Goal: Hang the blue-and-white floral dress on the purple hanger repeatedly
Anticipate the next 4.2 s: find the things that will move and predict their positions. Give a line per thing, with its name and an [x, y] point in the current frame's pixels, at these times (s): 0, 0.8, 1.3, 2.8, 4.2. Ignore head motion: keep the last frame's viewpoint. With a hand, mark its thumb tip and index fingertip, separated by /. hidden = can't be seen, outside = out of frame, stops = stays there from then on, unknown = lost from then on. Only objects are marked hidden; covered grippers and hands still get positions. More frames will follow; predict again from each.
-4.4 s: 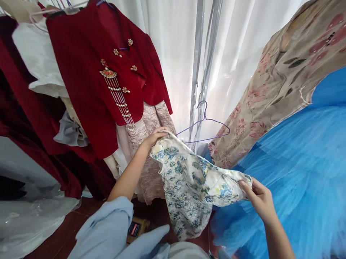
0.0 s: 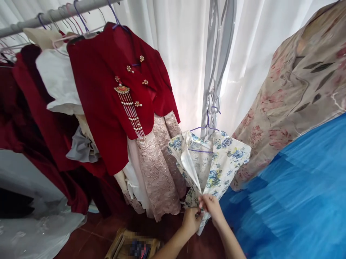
blue-and-white floral dress: [208, 171] [207, 178] [215, 172] [216, 196] [194, 184]
left hand: [204, 216]/[203, 219] [199, 168]/[201, 165] [215, 139]/[213, 143] [215, 197]/[216, 196] unknown
right hand: [199, 192]/[198, 200] [207, 140]/[206, 146] [211, 140]/[208, 149] [208, 211]/[207, 207] [229, 145]/[226, 144]

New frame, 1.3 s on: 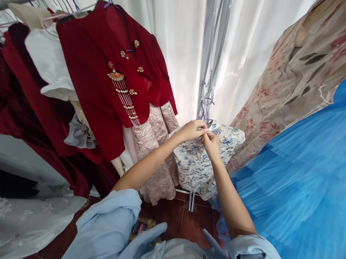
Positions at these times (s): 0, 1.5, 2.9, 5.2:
blue-and-white floral dress: [204, 160] [205, 182] [185, 171] [167, 174]
left hand: [206, 130]/[205, 134] [202, 182]/[204, 182] unknown
right hand: [202, 131]/[200, 139] [196, 194]/[196, 191] [221, 137]/[218, 135] [196, 190]/[184, 176]

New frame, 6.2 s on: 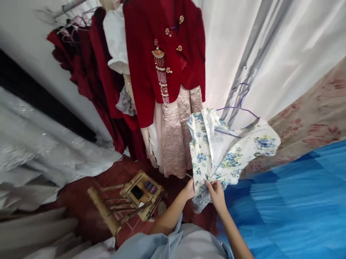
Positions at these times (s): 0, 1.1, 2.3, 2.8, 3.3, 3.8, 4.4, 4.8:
blue-and-white floral dress: hidden [220, 153] [223, 144] [221, 142] [220, 138] [225, 141] stops

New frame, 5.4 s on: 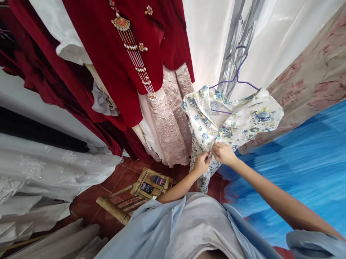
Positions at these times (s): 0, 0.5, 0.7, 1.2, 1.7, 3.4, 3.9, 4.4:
blue-and-white floral dress: [224, 126] [221, 125] [221, 123] [217, 123] [211, 119] [218, 125] [223, 125] [221, 165]
left hand: [210, 160]/[209, 161] [210, 165]/[209, 166] [210, 166]/[209, 167] [207, 139]/[207, 134] [233, 105]/[238, 99] [174, 100]/[178, 100] unknown
right hand: [211, 149]/[214, 153] [233, 96]/[238, 99] [237, 91]/[241, 92] [237, 89]/[236, 97] [233, 105]/[238, 111] [212, 149]/[215, 146] [217, 164]/[218, 164] [208, 157]/[210, 160]

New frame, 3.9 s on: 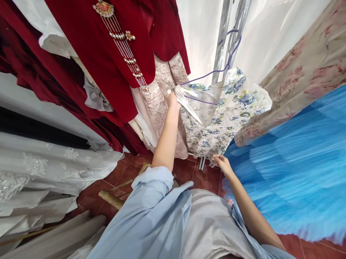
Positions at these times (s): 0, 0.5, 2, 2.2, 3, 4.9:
blue-and-white floral dress: [219, 117] [216, 157] [194, 131] [198, 122] [211, 119] [213, 130]
right hand: [213, 156]/[213, 156] [204, 149]/[206, 153] [234, 96]/[229, 99] unknown

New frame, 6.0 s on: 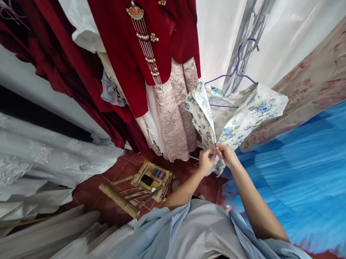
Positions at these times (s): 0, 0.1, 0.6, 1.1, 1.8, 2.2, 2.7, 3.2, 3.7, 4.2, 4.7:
blue-and-white floral dress: [227, 121] [228, 119] [221, 121] [212, 123] [217, 114] [217, 113] [221, 120] [218, 164] [222, 165] [212, 135] [203, 114]
left hand: [217, 154]/[215, 157] [219, 156]/[218, 158] [215, 157]/[213, 158] [225, 86]/[229, 87] [239, 79]/[234, 84] [217, 50]/[212, 62] [196, 96]/[197, 106] [210, 161]/[206, 160] [194, 146]/[192, 148] [186, 126]/[184, 131] [177, 85]/[178, 85]
right hand: [216, 142]/[219, 147] [221, 130]/[225, 136] [231, 75]/[233, 80] [227, 85]/[226, 94] [227, 94]/[224, 102] unknown

